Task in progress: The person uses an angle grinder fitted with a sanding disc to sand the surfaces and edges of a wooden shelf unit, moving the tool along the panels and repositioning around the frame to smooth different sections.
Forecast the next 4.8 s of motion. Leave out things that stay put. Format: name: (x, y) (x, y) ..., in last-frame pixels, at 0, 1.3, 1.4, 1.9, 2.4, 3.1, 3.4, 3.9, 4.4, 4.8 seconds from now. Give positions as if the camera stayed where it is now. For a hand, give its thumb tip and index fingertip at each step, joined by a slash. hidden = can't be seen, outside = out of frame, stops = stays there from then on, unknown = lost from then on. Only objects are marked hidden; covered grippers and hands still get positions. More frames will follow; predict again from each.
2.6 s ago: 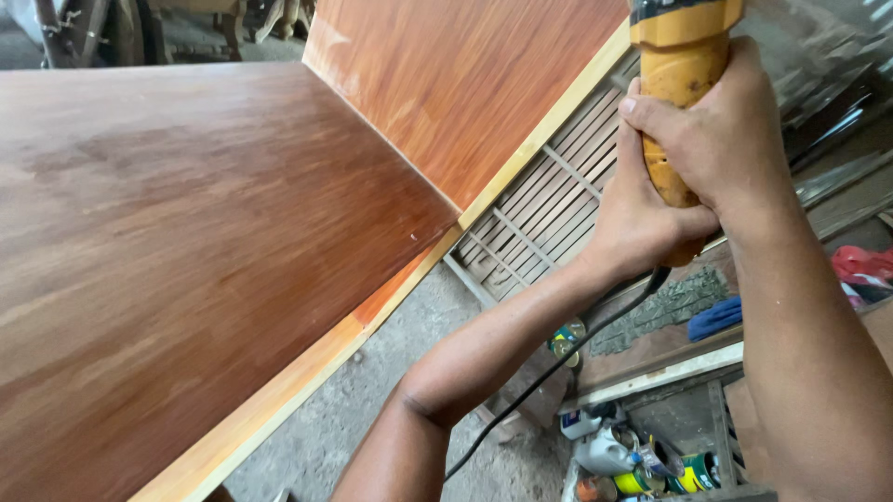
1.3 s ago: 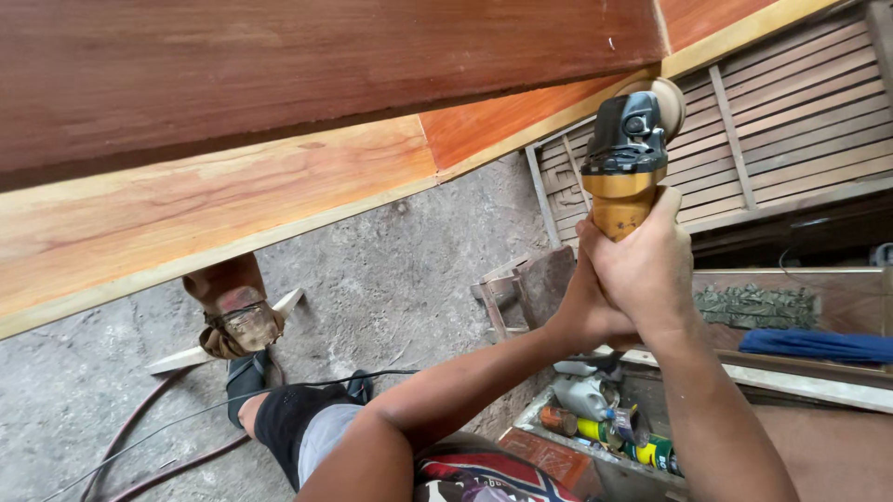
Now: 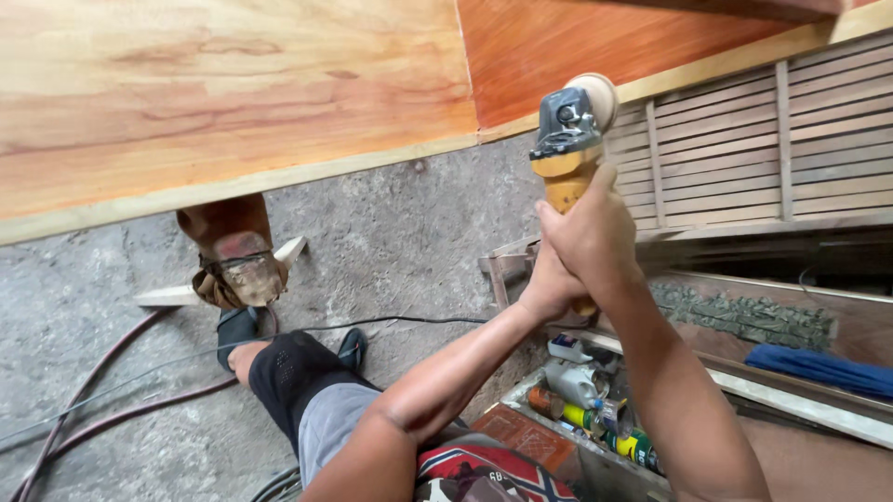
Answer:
yellow angle grinder with sanding disc: (568, 181) (446, 235) (436, 221) (418, 187) (417, 176) (426, 178) (434, 176) (458, 164) (510, 142) (578, 123)
left hand: (613, 280)/(593, 210) (478, 312)/(429, 246) (466, 298)/(425, 239) (456, 256)/(419, 210) (448, 246)/(414, 203) (460, 245)/(425, 204) (472, 249)/(436, 207) (495, 246)/(458, 194) (540, 242)/(503, 174) (600, 240)/(568, 155)
right hand: (540, 205)/(596, 180) (423, 252)/(432, 240) (413, 240)/(423, 233) (399, 213)/(426, 192) (402, 204)/(427, 180) (411, 205)/(433, 182) (417, 205)/(438, 182) (434, 192)/(452, 177) (490, 174)/(497, 140) (548, 161)/(562, 113)

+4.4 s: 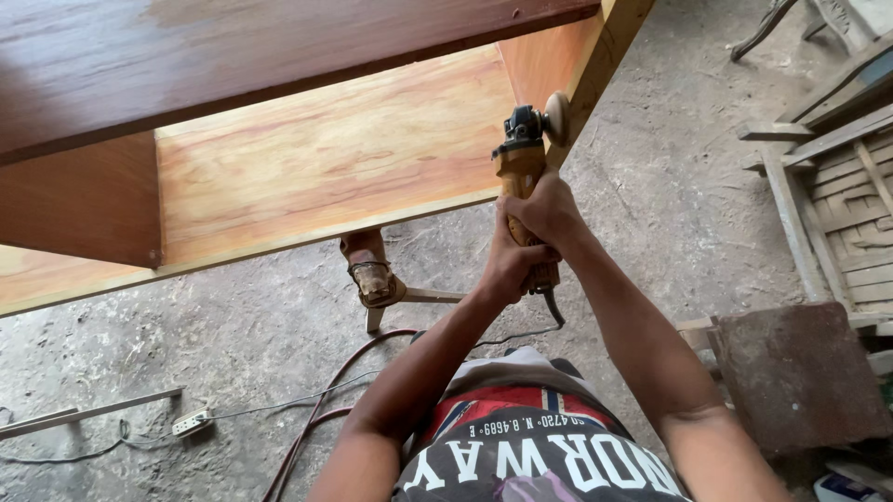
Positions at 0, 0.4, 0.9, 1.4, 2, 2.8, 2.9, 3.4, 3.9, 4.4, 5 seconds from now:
yellow angle grinder with sanding disc: (520, 173) (531, 142) (528, 160) (538, 139) (531, 167) (490, 225) (492, 221) (494, 217) (497, 217) (498, 208) (498, 191)
left hand: (555, 250)/(525, 200) (571, 231)/(538, 167) (567, 240)/(533, 185) (580, 232)/(544, 171) (568, 250)/(533, 193) (516, 278)/(494, 243) (515, 274)/(495, 241) (516, 269)/(497, 239) (524, 271)/(501, 238) (526, 265)/(502, 233) (529, 261)/(502, 223)
right hand: (505, 199)/(528, 177) (510, 173)/(540, 140) (506, 189)/(523, 163) (511, 172)/(545, 128) (513, 193)/(540, 164) (474, 242)/(505, 230) (476, 240)/(509, 226) (477, 237)/(509, 221) (482, 240)/(513, 223) (482, 233)/(513, 217) (483, 220)/(517, 197)

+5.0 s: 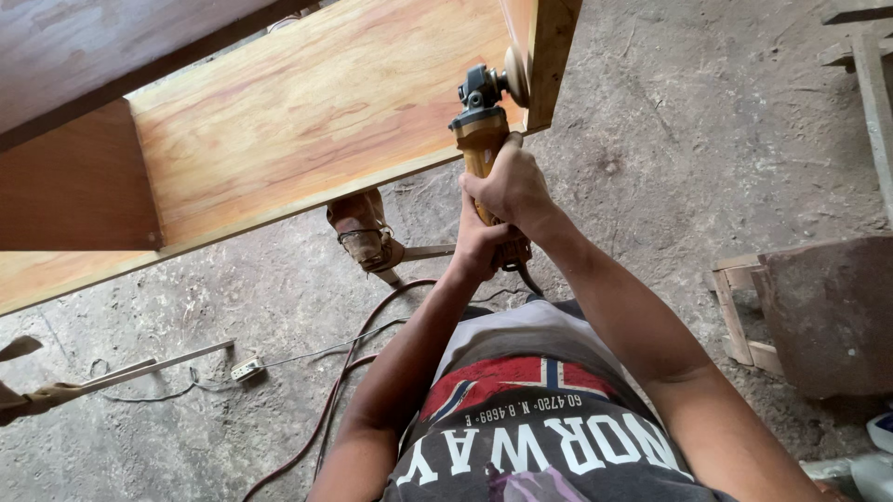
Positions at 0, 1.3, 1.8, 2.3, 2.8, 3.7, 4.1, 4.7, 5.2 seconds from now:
yellow angle grinder with sanding disc: (483, 144) (496, 168) (493, 146) (473, 149) (492, 166) (496, 158) (493, 130) (449, 205) (486, 194)
left hand: (518, 224)/(490, 180) (527, 231)/(502, 197) (527, 218)/(501, 175) (509, 233)/(484, 187) (518, 229)/(499, 195) (523, 225)/(502, 186) (525, 215)/(499, 168) (486, 269)/(443, 215) (506, 255)/(486, 211)
right hand: (467, 179)/(508, 146) (483, 197)/(518, 177) (478, 180)/(521, 152) (459, 185)/(501, 156) (475, 192)/(513, 174) (480, 187)/(521, 167) (473, 167)/(520, 140) (427, 233)/(466, 197) (467, 216)/(510, 200)

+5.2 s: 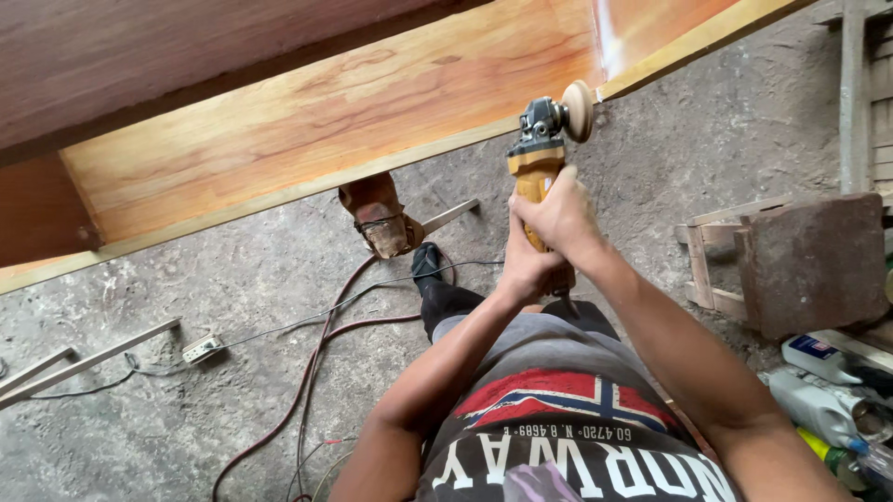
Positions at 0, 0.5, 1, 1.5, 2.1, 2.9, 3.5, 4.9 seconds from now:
yellow angle grinder with sanding disc: (537, 173) (547, 151) (551, 150) (574, 125) (537, 167) (545, 137) (555, 134) (509, 178)
left hand: (569, 247)/(537, 192) (585, 223)/(557, 179) (591, 221)/(563, 181) (620, 216)/(583, 164) (585, 258)/(524, 194) (546, 210)/(508, 141) (538, 214)/(521, 135) (496, 264)/(472, 187)
right hand: (513, 198)/(558, 178) (528, 179)/(570, 157) (533, 180)/(572, 156) (547, 159)/(598, 132) (508, 204)/(550, 165) (531, 149)/(522, 148) (545, 145)/(532, 145) (488, 190)/(484, 184)

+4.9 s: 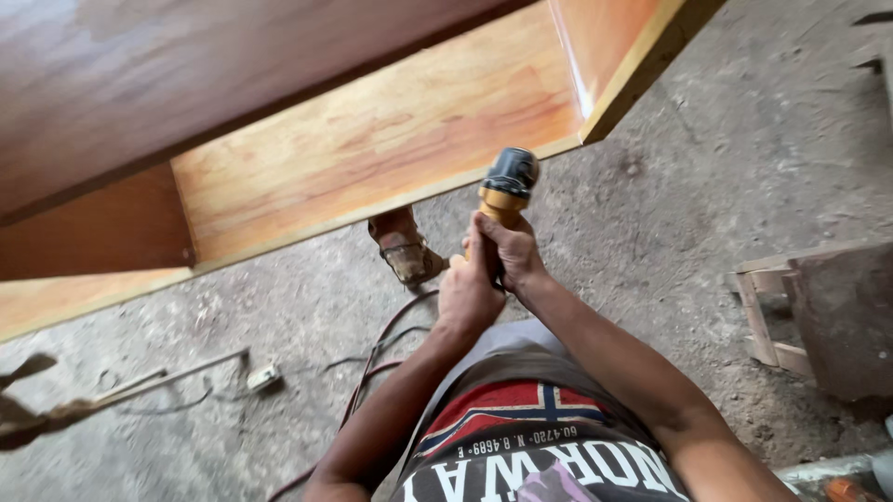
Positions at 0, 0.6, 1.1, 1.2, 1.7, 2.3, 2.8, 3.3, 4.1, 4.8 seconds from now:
yellow angle grinder with sanding disc: (501, 208) (458, 245) (540, 189) (541, 188) (538, 188) (530, 196) (510, 240) (569, 273) outside outside
left hand: (496, 286)/(469, 216) (464, 315)/(432, 241) (550, 258)/(513, 192) (551, 260)/(512, 198) (556, 258)/(509, 197) (548, 266)/(501, 211) (504, 312)/(483, 239) (533, 362)/(538, 241) (868, 257)/outside (804, 272)/(838, 50)
right hand: (480, 216)/(480, 213) (437, 254)/(442, 240) (520, 198)/(522, 195) (523, 197)/(522, 192) (522, 198)/(520, 194) (512, 207)/(512, 201) (484, 242)/(494, 236) (518, 258)/(555, 251) outside (772, 54)/outside

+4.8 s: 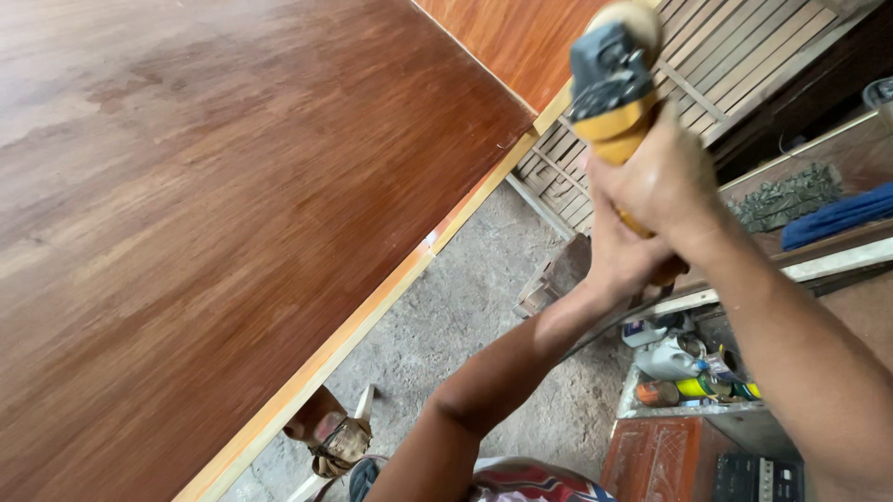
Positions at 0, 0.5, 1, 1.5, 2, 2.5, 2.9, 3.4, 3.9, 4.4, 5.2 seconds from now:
yellow angle grinder with sanding disc: (618, 137) (586, 164) (662, 66) outside (616, 267) (595, 265) (532, 285) (455, 396) outside outside outside
left hand: (693, 226)/(623, 156) (657, 241)/(592, 168) (716, 185)/(648, 94) (774, 137)/outside (605, 352)/(575, 259) (583, 383)/(586, 308) (559, 356)/(501, 306) (502, 453)/(417, 449) outside outside outside
right hand: (591, 164)/(641, 126) (557, 180)/(607, 139) (623, 85)/(662, 32) outside (587, 278)/(588, 260) (586, 280)/(574, 255) (520, 304)/(511, 282) (444, 436)/(430, 398) outside outside outside

